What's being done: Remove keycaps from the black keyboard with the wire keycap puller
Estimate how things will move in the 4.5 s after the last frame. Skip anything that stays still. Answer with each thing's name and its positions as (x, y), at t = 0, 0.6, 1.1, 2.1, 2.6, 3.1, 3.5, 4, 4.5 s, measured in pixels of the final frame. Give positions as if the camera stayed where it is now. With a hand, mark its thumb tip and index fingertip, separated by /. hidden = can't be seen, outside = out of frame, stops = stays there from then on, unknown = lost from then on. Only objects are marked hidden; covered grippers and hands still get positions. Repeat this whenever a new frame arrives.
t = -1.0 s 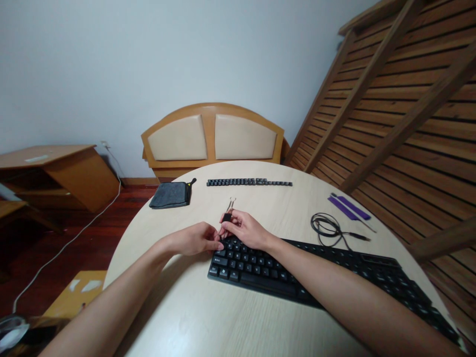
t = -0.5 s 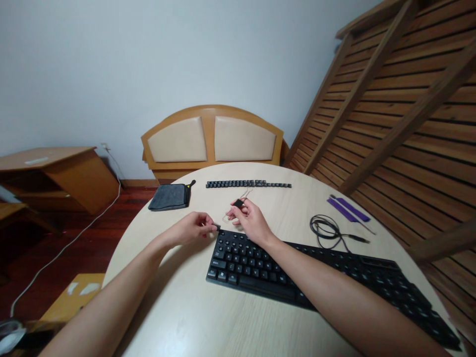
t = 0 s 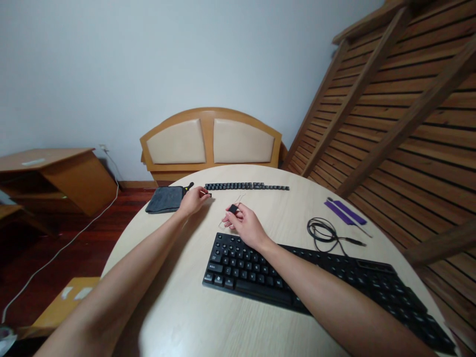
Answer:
wire keycap puller: (233, 209) (232, 210) (232, 211) (226, 221) (231, 228) (227, 221) (229, 221) (231, 225) (231, 224)
black keyboard: (312, 280) (312, 280) (312, 280) (312, 280) (312, 279) (309, 271) (309, 266) stops
left hand: (210, 196)/(208, 195) (206, 191)/(205, 190) (206, 192)/(206, 190) (212, 215)/(219, 210) (222, 256)/(229, 238) (222, 268)/(232, 231) (223, 256)/(230, 235) stops
right hand: (225, 213)/(226, 213) (225, 214)/(226, 214) (224, 214)/(226, 215) (223, 229)/(224, 230) (225, 234)/(224, 235) (223, 229)/(223, 228) (225, 229)/(225, 230) (227, 232)/(227, 233) (228, 232)/(226, 233)

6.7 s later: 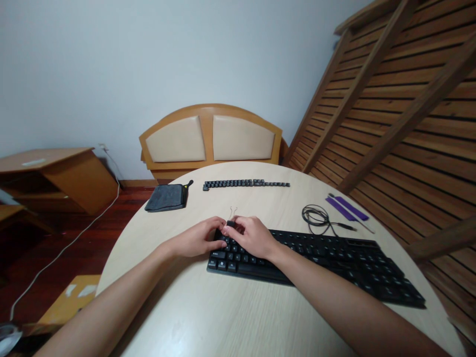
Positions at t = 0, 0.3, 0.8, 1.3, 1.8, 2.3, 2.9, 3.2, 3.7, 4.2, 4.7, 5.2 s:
wire keycap puller: (231, 224) (227, 227) (228, 221) (236, 212) (240, 209) (242, 207) (244, 205) (240, 210) (245, 214) (245, 214) (245, 214) (243, 217)
black keycap: hidden hidden hidden (231, 232) (232, 228) (232, 227) (229, 216) (218, 195) (213, 188) stops
left hand: (227, 244)/(230, 237) (226, 245)/(230, 236) (227, 241)/(229, 236) (229, 236)/(229, 232) (230, 231)/(230, 224) (230, 230)/(234, 225) (226, 223)/(231, 218) (218, 198)/(220, 195) (212, 190)/(214, 188) (211, 190)/(214, 187) (212, 190)/(213, 186) (230, 225)/(232, 219)
right hand: (226, 228)/(226, 233) (223, 234)/(226, 236) (226, 226)/(230, 234) (231, 217)/(232, 224) (234, 213)/(234, 222) (234, 210)/(235, 219) (236, 207)/(237, 216) (235, 214)/(234, 216) (238, 218)/(236, 218) (238, 218)/(237, 218) (238, 217)/(237, 219) (237, 220)/(235, 223)

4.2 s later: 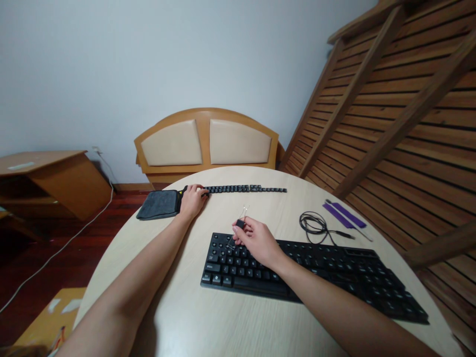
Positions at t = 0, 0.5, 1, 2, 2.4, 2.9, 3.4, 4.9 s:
wire keycap puller: (240, 223) (241, 223) (239, 227) (236, 217) (236, 220) (232, 225) (236, 220) (250, 207)
black keyboard: (306, 272) (306, 272) (306, 272) (305, 261) stops
black keycap: hidden hidden hidden hidden hidden hidden (230, 236) (238, 224)
left hand: (207, 196)/(209, 193) (207, 196)/(209, 192) (225, 235)/(228, 228) (222, 234)/(226, 230) (225, 248)/(228, 234) (227, 245)/(227, 234) (230, 244)/(229, 235) (238, 227)/(239, 220)
right hand: (233, 228)/(232, 228) (233, 227)/(233, 229) (232, 230)/(230, 233) (229, 221)/(230, 227) (230, 225)/(230, 230) (228, 230)/(236, 239) (231, 225)/(231, 232) (243, 208)/(241, 216)

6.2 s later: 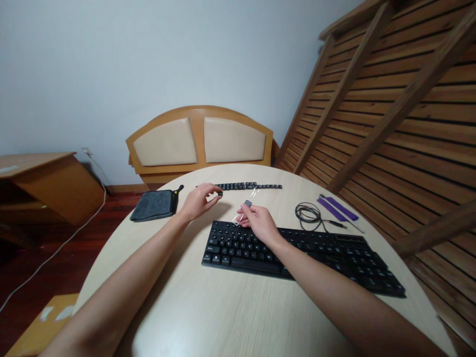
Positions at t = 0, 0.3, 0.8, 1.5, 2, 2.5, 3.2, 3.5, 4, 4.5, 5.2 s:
wire keycap puller: (248, 203) (247, 204) (247, 204) (247, 204) (246, 205) (240, 211) (237, 221) (234, 224) (238, 217) (241, 215) (250, 203)
black keycap: (220, 194) (207, 191) stops
black keycap: hidden hidden hidden hidden hidden hidden hidden hidden hidden (236, 234) (238, 220)
left hand: (220, 197)/(222, 192) (209, 193)/(211, 189) (206, 195)/(208, 192) (206, 195)/(207, 191) (207, 195)/(209, 191) (229, 228)/(229, 225) (225, 244)/(228, 234) (226, 243)/(228, 235) (234, 242)/(229, 235) (234, 244)/(229, 235) (240, 227)/(236, 222)
right hand: (241, 204)/(237, 213) (240, 204)/(237, 214) (241, 205)/(237, 215) (240, 206)/(237, 215) (238, 206)/(237, 215) (233, 214)/(232, 221) (232, 226)/(235, 231) (231, 230)/(239, 236) (233, 223)/(236, 232) (235, 219)/(236, 229) (243, 205)/(241, 213)

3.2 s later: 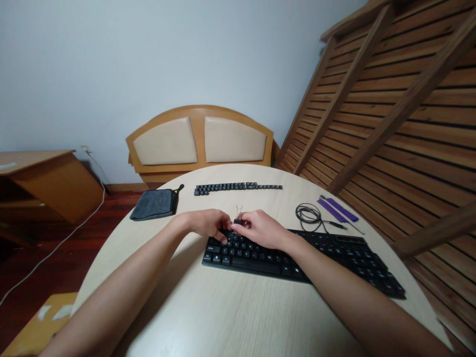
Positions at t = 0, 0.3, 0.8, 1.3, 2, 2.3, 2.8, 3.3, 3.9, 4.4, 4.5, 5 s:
wire keycap puller: (238, 221) (235, 224) (238, 217) (241, 215) (251, 203) stops
black keycap: hidden hidden hidden (238, 234) (240, 220) (242, 217) (243, 217) (228, 198) (215, 200) (214, 204) (214, 204) (212, 195)
left hand: (225, 244)/(229, 234) (226, 243)/(228, 235) (235, 242)/(230, 235) (235, 244)/(230, 235) (241, 227)/(236, 222) (241, 223)/(239, 213) (243, 222)/(244, 218) (228, 201)/(228, 197) (214, 204)/(214, 201) (213, 207)/(214, 202) (212, 207)/(214, 203) (212, 197)/(214, 195)
right hand: (233, 226)/(235, 231) (232, 230)/(239, 236) (234, 223)/(236, 232) (236, 219)/(236, 229) (244, 205)/(242, 213) stops

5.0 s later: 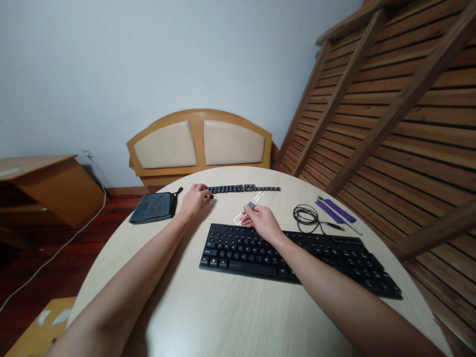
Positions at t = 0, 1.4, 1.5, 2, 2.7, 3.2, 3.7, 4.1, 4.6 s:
wire keycap puller: (251, 205) (249, 206) (247, 208) (242, 215) (241, 219) stops
left hand: (211, 199)/(212, 198) (208, 197)/(211, 193) (210, 197)/(213, 192) (230, 229)/(231, 227) (228, 246)/(231, 236) stops
right hand: (242, 206)/(243, 214) (241, 208)/(241, 216) (239, 210)/(240, 218) (236, 222)/(236, 221) (235, 226)/(235, 226) (236, 223)/(237, 224) (236, 227)/(235, 227) stops

